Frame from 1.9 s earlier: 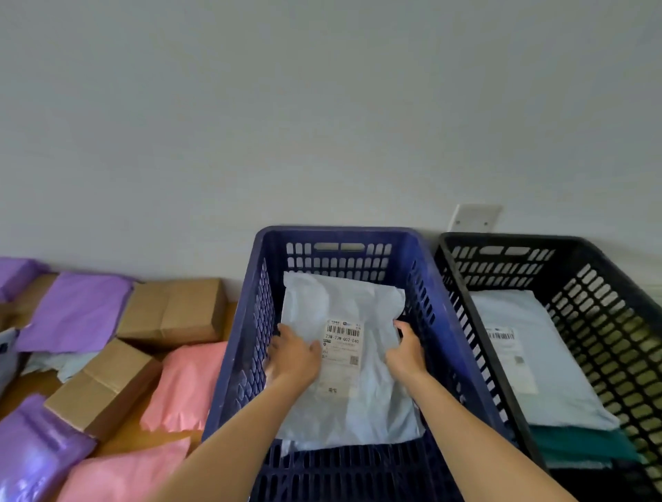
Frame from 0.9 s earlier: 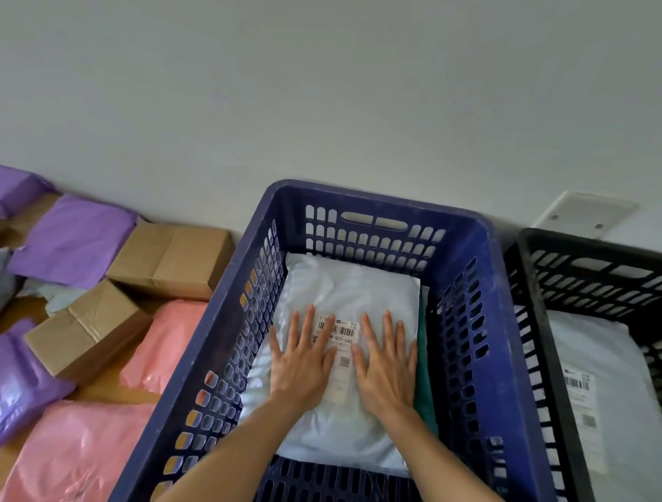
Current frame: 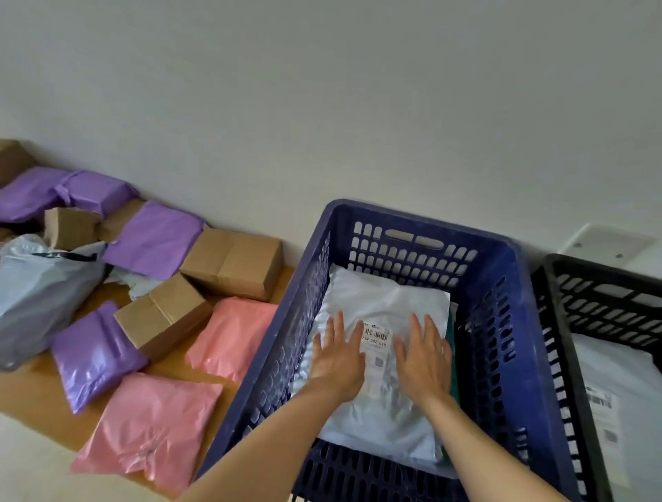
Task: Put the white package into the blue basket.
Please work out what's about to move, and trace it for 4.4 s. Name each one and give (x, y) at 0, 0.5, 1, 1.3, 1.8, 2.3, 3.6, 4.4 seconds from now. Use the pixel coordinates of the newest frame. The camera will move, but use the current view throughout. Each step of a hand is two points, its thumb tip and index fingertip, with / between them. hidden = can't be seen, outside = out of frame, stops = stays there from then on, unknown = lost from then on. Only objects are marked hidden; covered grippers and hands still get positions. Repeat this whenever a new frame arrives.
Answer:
crumpled white package with orange-marked label: (39, 295) (39, 295) (39, 295) (39, 295) (39, 295) (39, 295) outside outside
left hand: (360, 346)/(357, 314) (285, 277)/(284, 225) outside outside outside outside outside outside
right hand: (398, 332)/(416, 310) (348, 266)/(375, 248) (70, 310)/(114, 276) outside/(4, 318) outside (9, 324)/(42, 306) outside outside

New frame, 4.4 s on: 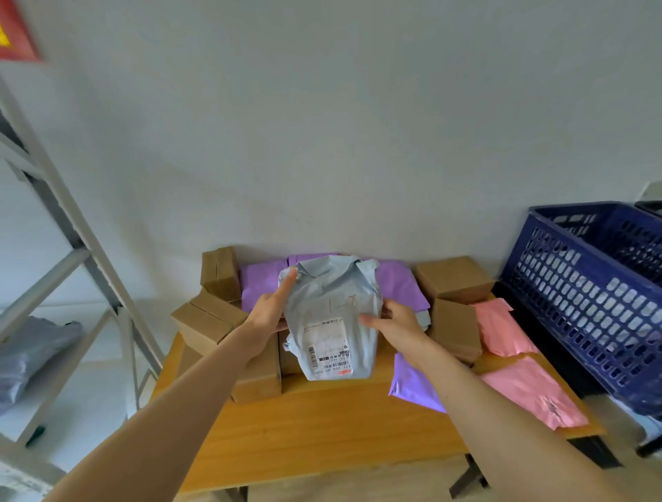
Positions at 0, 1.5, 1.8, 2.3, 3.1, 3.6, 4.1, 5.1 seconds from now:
crumpled white package with orange-marked label: (331, 318) (304, 342) (339, 322) (339, 277) (363, 274) (483, 292) outside outside
left hand: (297, 268)/(308, 289) (308, 352)/(320, 295) (329, 326)/(324, 248) (318, 276)/(308, 260) (339, 271)/(332, 257) (464, 282)/(442, 266) outside/(615, 316) outside
right hand: (359, 317)/(362, 303) (324, 358)/(321, 295) (344, 338)/(355, 275) (359, 276)/(369, 255) (391, 276)/(391, 264) (525, 295)/(514, 281) outside outside

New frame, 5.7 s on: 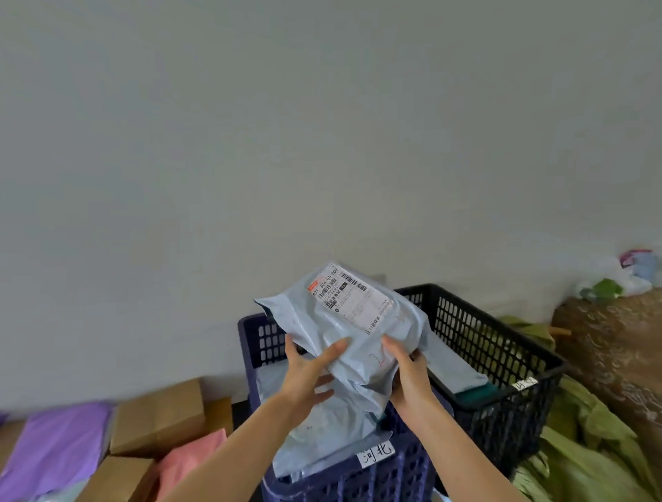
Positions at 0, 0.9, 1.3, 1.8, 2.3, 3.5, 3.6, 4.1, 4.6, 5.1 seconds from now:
crumpled white package with orange-marked label: (346, 331) (321, 370) (318, 400) (343, 443) (355, 473) (359, 479) (359, 477) (341, 463) stops
left hand: (351, 347)/(296, 328) (314, 351)/(300, 349) (308, 382)/(289, 379) (324, 429)/(309, 390) (338, 468)/(327, 432) (333, 474)/(348, 469) (330, 471)/(349, 469) (321, 428)/(334, 413) (271, 405)/(267, 378) (101, 487)/(99, 443)
right hand: (378, 340)/(393, 336) (369, 339)/(372, 343) (366, 368)/(366, 353) (379, 411)/(365, 372) (380, 442)/(368, 410) (409, 462)/(356, 436) (408, 462)/(355, 435) (364, 412)/(352, 392) (314, 371)/(305, 353) (202, 399)/(195, 376)

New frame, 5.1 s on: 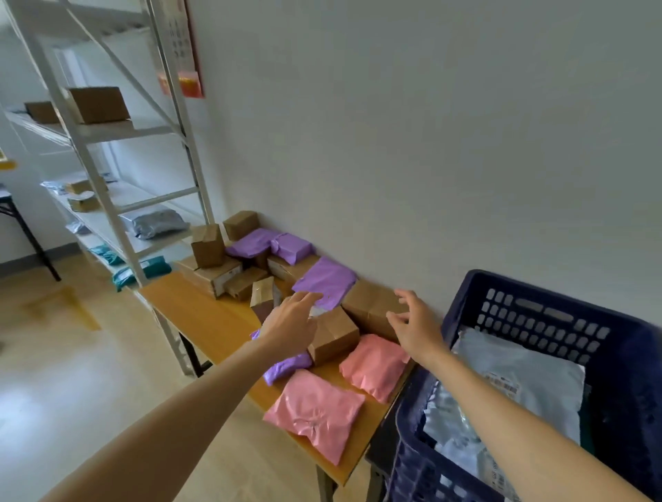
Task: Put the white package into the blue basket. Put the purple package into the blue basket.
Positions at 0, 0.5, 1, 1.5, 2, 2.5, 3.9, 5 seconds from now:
purple package: (251, 243) (251, 243) (251, 243) (251, 243) (251, 243) (255, 241) (246, 226) (207, 222)
left hand: (311, 315)/(322, 290) (203, 276)/(214, 257) (191, 264)/(201, 248) (216, 240)/(223, 233) (231, 245)/(240, 238) (240, 241)/(250, 235) (236, 225)/(242, 230) (192, 221)/(202, 217)
right hand: (390, 311)/(395, 289) (280, 283)/(291, 270) (248, 271)/(258, 261) (255, 251)/(262, 244) (254, 257)/(261, 246) (256, 250)/(258, 249) (254, 207)/(255, 209) (219, 213)/(224, 202)

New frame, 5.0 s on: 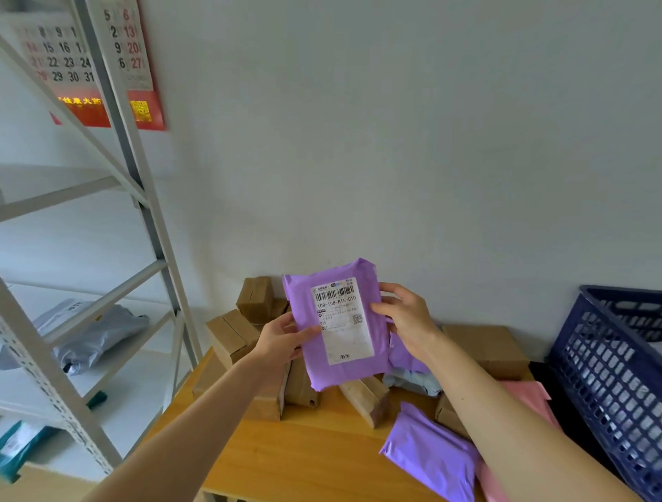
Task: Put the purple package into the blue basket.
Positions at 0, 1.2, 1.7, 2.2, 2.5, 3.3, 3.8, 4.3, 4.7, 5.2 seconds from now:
purple package: (337, 324) (423, 443) outside outside outside outside outside outside outside outside
left hand: (320, 330)/(315, 318) (399, 421)/(396, 410) outside outside outside outside outside outside outside outside
right hand: (372, 306)/(370, 289) (476, 488)/(487, 420) outside outside outside outside outside outside outside outside

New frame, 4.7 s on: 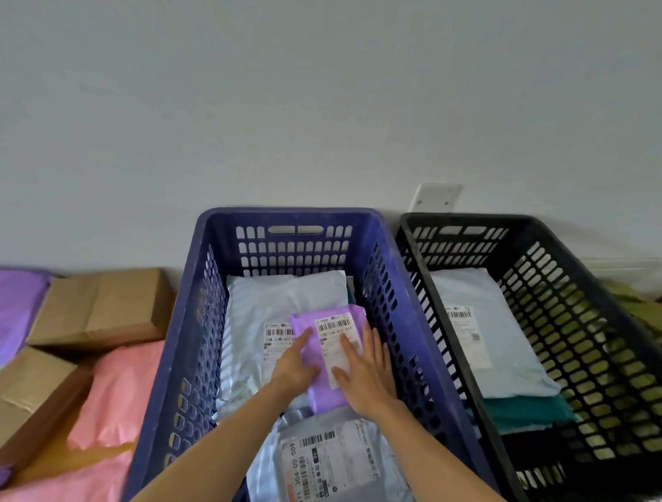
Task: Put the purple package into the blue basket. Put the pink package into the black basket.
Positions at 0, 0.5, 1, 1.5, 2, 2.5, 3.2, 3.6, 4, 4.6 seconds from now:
pink package with puckered back: (78, 484) (78, 484) (78, 484) (78, 484) (78, 484) (78, 484) outside outside outside (53, 494)
left hand: (315, 366)/(309, 327) (319, 365)/(317, 333) (311, 362)/(308, 328) (204, 286)/(210, 244) outside outside outside outside outside outside
right hand: (333, 361)/(344, 324) (323, 372)/(344, 336) (327, 352)/(342, 320) (266, 289)/(270, 258) outside outside outside outside/(103, 481) outside/(101, 484) outside

